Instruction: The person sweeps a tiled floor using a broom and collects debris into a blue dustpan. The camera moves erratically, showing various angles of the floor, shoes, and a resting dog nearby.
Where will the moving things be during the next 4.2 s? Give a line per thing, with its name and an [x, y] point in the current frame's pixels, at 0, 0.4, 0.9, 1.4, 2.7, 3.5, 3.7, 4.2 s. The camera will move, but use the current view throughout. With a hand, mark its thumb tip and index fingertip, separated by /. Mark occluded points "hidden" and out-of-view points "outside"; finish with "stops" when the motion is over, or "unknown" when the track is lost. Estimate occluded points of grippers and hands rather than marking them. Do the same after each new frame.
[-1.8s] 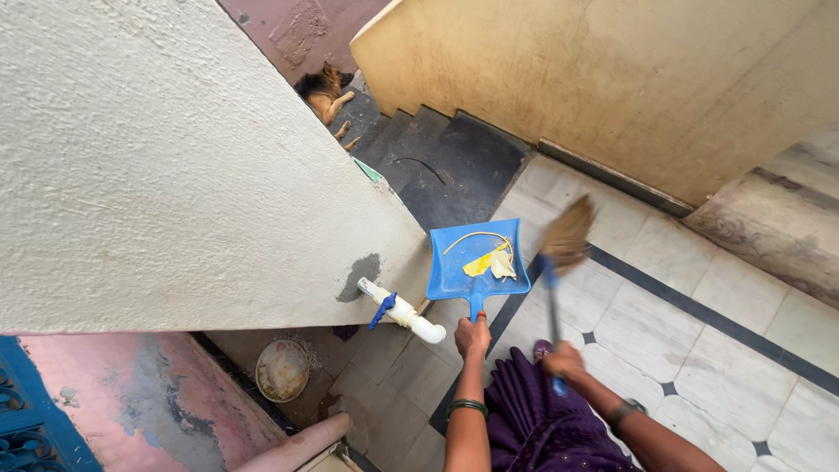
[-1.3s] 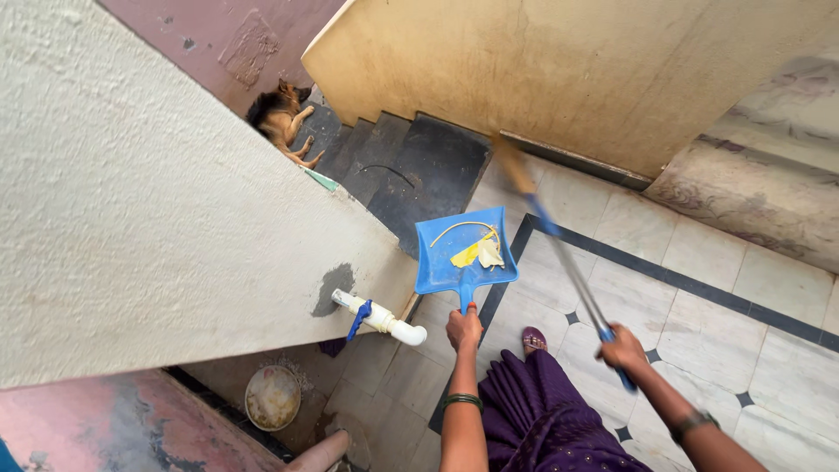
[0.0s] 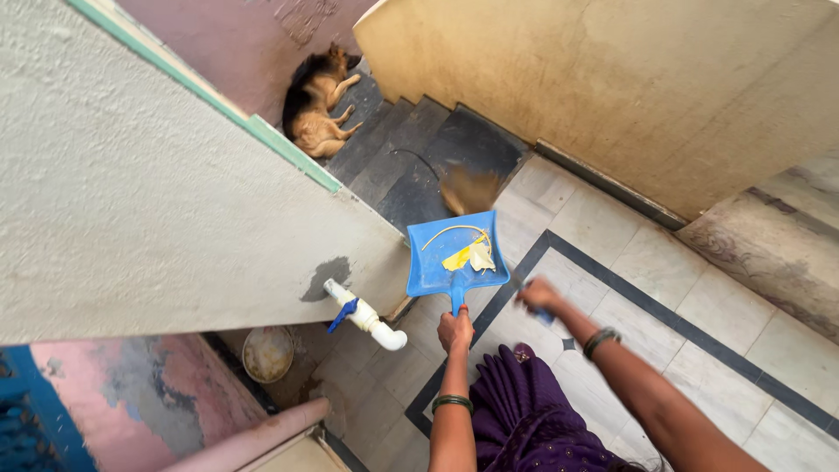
blue plastic dustpan: [456, 258] [450, 251] [446, 241] [455, 238] [455, 241] [459, 235] [461, 234] [452, 240]
grass broom with blue and metal handle: [502, 258] [508, 222] [507, 256] [497, 209] [497, 182] [522, 197] [588, 220] [493, 199]
left hand: [464, 303]/[463, 317] [459, 297]/[458, 310] [458, 286]/[460, 300] [467, 284]/[469, 296] [469, 285]/[470, 298] [470, 280]/[470, 295] [471, 280]/[472, 294] [463, 285]/[466, 299]
right hand: [514, 298]/[520, 303] [555, 312]/[562, 313] [603, 315]/[594, 294] [544, 244]/[543, 242] [560, 230]/[560, 224] [609, 302]/[608, 272] [626, 340]/[635, 323] [549, 280]/[550, 264]

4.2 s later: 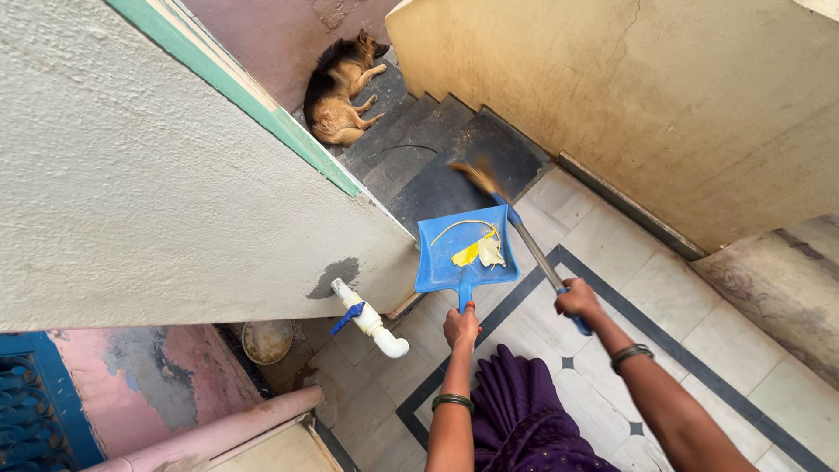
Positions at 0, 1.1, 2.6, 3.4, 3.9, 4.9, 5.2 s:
blue plastic dustpan: [465, 254] [469, 256] [471, 337] [335, 397] [301, 456] outside outside
grass broom with blue and metal handle: [513, 218] [544, 234] [526, 313] [425, 452] outside outside outside
left hand: [471, 301]/[472, 315] [477, 303]/[477, 318] [471, 392]/[464, 399] [376, 442]/[376, 451] outside outside outside
right hand: [558, 309]/[561, 291] [604, 346]/[604, 323] [539, 383]/[538, 389] [432, 467]/[428, 470] outside/[375, 469] outside outside

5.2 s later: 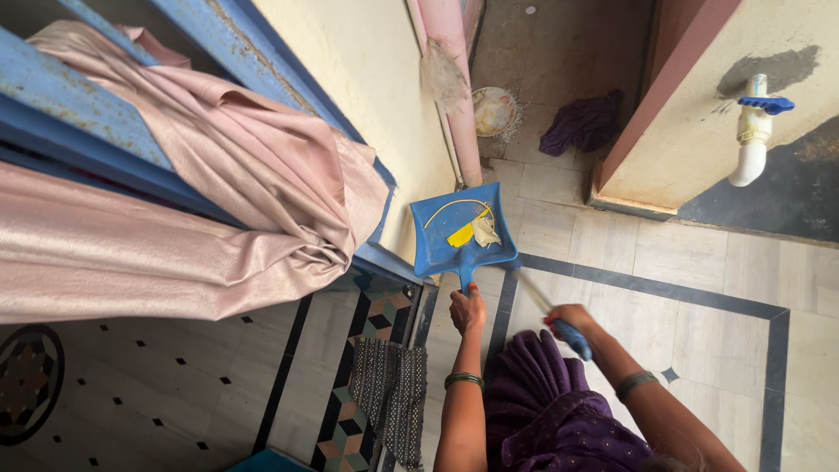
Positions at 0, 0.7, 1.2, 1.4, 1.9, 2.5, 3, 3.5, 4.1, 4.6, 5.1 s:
blue plastic dustpan: [461, 233] [461, 240] [480, 236] [497, 233] [543, 230] [608, 236] [680, 250] [746, 241] [772, 210] [816, 204] outside
grass broom with blue and metal handle: [519, 271] [507, 275] [666, 267] [704, 266] [638, 271] [658, 278] [771, 266] outside outside [795, 253] [787, 208]
left hand: [472, 284]/[464, 294] [472, 291]/[463, 301] [490, 288]/[480, 298] [503, 286]/[491, 296] [538, 279]/[530, 292] [576, 273]/[560, 282] [638, 282]/[619, 290] [704, 278]/[687, 288] [740, 256]/[721, 270] [778, 243]/[757, 262] [812, 205]/[792, 225]
right hand: [544, 315]/[543, 317] [531, 308]/[527, 313] [672, 295]/[663, 296] [646, 307]/[646, 310] [647, 309]/[642, 312] [712, 316]/[693, 318] [810, 289]/[803, 294] outside outside [833, 314]/[826, 297] [810, 265]/[807, 250]

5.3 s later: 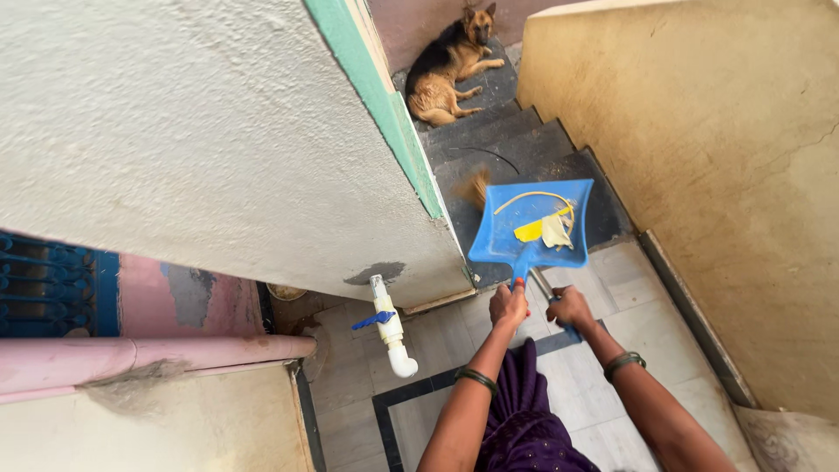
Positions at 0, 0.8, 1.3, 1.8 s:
grass broom with blue and metal handle: [535, 273] [583, 248] [612, 256] [641, 323]
right hand: [549, 317]/[548, 305] [636, 342]/[635, 321] [668, 346]/[672, 329] [593, 442]/[605, 434]

